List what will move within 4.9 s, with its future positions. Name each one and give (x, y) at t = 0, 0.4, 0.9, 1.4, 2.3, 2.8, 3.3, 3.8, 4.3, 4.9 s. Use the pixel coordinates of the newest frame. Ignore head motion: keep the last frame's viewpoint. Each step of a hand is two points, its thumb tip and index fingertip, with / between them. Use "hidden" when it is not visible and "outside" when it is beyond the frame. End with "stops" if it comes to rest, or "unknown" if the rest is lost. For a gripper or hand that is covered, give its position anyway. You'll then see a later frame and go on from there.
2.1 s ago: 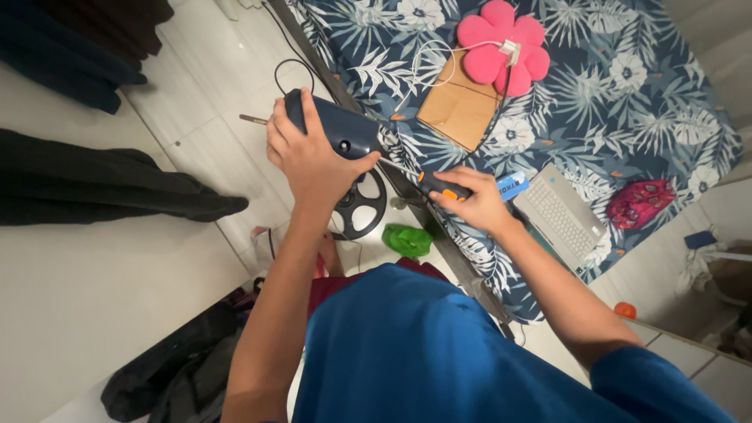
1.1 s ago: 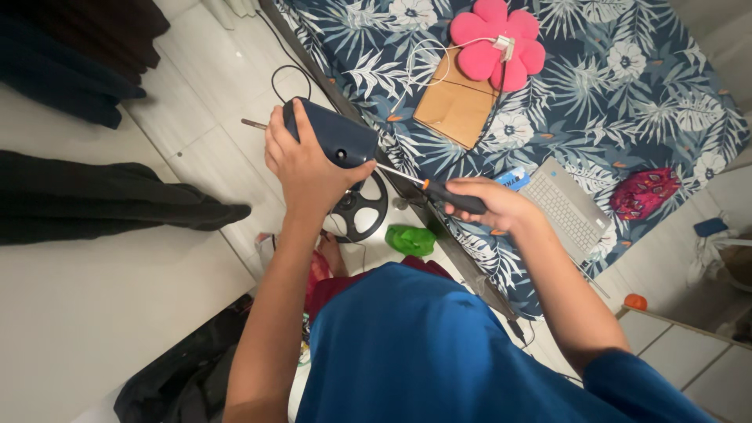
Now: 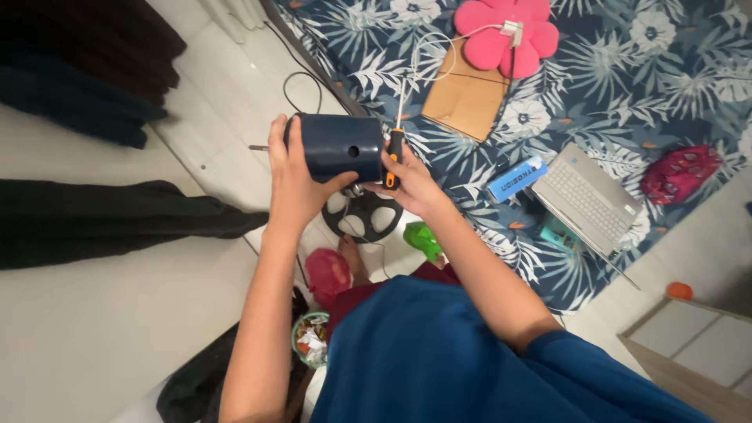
dark blue fan motor cover: (338, 148) (338, 150) (346, 153) (458, 191) (536, 259) (520, 252) (493, 267) (478, 283) (489, 263) (428, 270)
black and orange screwdriver: (397, 133) (406, 141) (414, 144) hidden hidden hidden hidden (520, 227) (539, 247) (470, 259)
left hand: (354, 177)/(296, 114) (348, 182)/(292, 112) (360, 187)/(307, 121) (355, 214)/(322, 186) (494, 298)/(451, 204) (490, 285)/(447, 198) (478, 303)/(451, 223) (526, 336)/(504, 261) (557, 340)/(533, 277) (468, 315)/(467, 284)
right hand: (383, 151)/(381, 139) (385, 148)/(378, 140) (368, 195)/(385, 147) (484, 230)/(481, 188) (530, 249)/(508, 222) (536, 249)/(513, 230) (506, 251)/(484, 237) (504, 259)/(485, 249) (515, 290)/(494, 265) (460, 292)/(441, 282)

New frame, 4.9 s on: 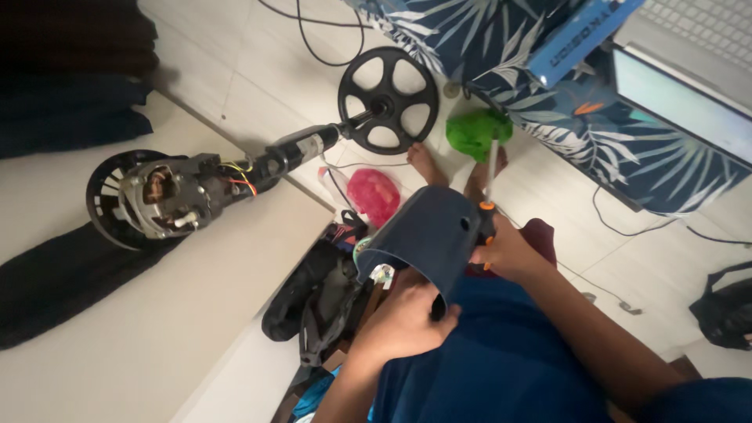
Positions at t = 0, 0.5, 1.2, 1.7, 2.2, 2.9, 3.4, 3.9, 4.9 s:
dark blue fan motor cover: (421, 241) (405, 230) (399, 160) (315, 154) (254, 165) (250, 158) (265, 140) (260, 138) (280, 116)
black and orange screwdriver: (489, 202) (473, 193) (474, 170) (399, 168) (352, 172) (350, 143) (335, 105) (315, 93) (325, 118)
left hand: (458, 312)/(461, 267) (449, 292)/(440, 234) (198, 322)/(186, 300) (171, 207)/(160, 181) (188, 204)/(205, 185) (174, 203)/(180, 168) (197, 183)/(196, 151) (197, 174)/(197, 144) (209, 128)/(252, 90)
right hand: (469, 257)/(456, 233) (460, 243)/(441, 220) (423, 196)/(434, 184) (336, 198)/(360, 161) (294, 207)/(318, 152) (322, 189)/(328, 130) (330, 182)/(333, 72) (311, 177)/(314, 70) (307, 164)/(318, 65)

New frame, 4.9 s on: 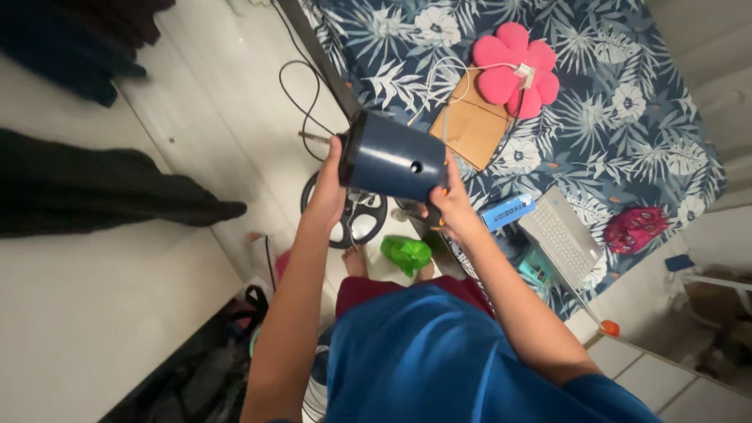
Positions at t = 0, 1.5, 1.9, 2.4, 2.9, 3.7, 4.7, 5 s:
dark blue fan motor cover: (397, 157) (348, 155) (349, 155) (351, 154) (350, 152) stops
black and orange screwdriver: (443, 172) (430, 200) (432, 203) (432, 200) (433, 189) (436, 176) (445, 176) (442, 178)
left hand: (332, 137)/(362, 133) (370, 192)/(296, 136) (371, 194)/(298, 136) (374, 191)/(300, 137) (374, 192)/(298, 137) (377, 185)/(303, 130) stops
right hand: (435, 190)/(435, 144) (439, 220)/(425, 189) (437, 219)/(421, 191) (438, 215)/(421, 185) (448, 207)/(423, 180) (444, 190)/(438, 174) stops

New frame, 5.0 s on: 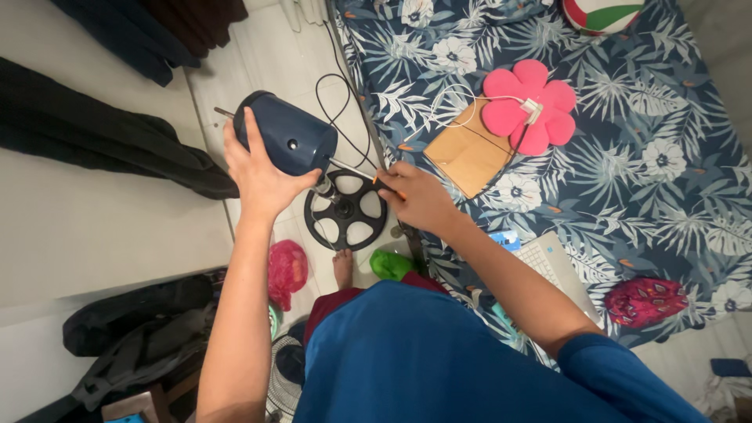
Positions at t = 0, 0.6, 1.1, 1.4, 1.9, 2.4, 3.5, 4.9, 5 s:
black and orange screwdriver: (377, 181) (387, 184) (387, 180) (384, 183) (391, 180) (390, 182) stops
right hand: (383, 194)/(377, 177) (393, 193)/(388, 181) (396, 182)/(391, 180) (391, 182)/(384, 178) (404, 182)/(402, 177) (402, 176)/(393, 184) (408, 208)/(411, 182) (416, 201)/(408, 186) (413, 201)/(405, 184)

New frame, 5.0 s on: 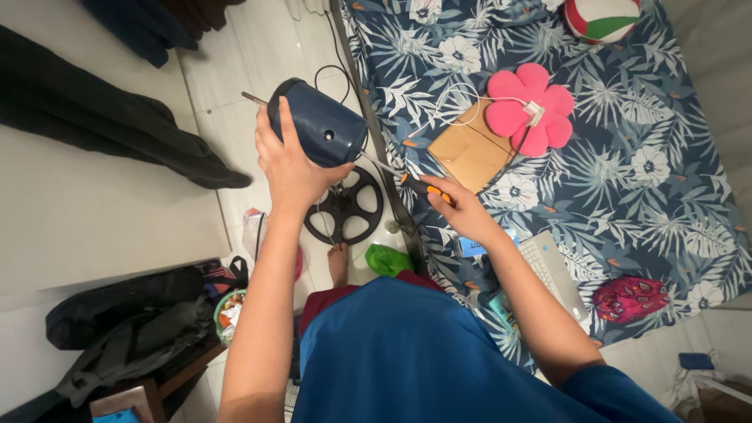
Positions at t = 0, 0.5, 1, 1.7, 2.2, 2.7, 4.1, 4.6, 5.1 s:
right hand: (428, 196)/(421, 179) (431, 195)/(425, 174) (426, 197)/(416, 178) (419, 190)/(420, 174) (410, 192)/(416, 178) (425, 165)/(416, 176) (429, 181)/(420, 175) (420, 198)/(412, 185) (420, 183)/(410, 178)

